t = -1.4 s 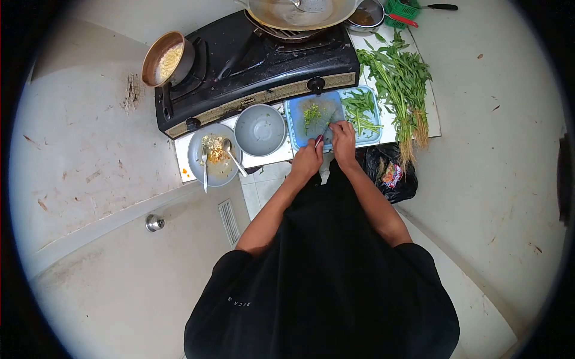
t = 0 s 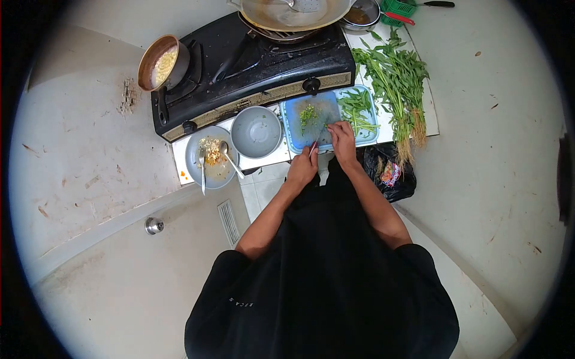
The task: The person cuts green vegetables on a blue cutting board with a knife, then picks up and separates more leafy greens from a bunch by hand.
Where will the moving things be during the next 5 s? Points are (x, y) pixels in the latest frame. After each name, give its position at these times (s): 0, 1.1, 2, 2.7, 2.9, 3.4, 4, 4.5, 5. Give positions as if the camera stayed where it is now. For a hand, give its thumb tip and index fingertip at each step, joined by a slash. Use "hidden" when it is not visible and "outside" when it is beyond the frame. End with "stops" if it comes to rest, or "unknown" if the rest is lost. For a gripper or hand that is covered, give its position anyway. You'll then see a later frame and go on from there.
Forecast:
kitchen knife with red handle: (319, 136) (314, 135) (320, 135) (323, 130) (323, 131) (323, 132) (305, 131) (300, 129) (306, 127)
left hand: (316, 148)/(309, 151) (312, 148)/(304, 150) (315, 147)/(310, 149) (317, 145)/(312, 150) (317, 145)/(312, 150) (319, 146)/(314, 151) (305, 144)/(299, 146) (300, 142)/(294, 145) (306, 140)/(301, 143)
right hand: (333, 128)/(330, 122) (334, 127)/(330, 123) (335, 128)/(331, 124) (335, 127)/(331, 124) (335, 128)/(331, 124) (335, 129)/(331, 125) (323, 124)/(321, 121) (316, 123)/(316, 120) (339, 121)/(340, 119)

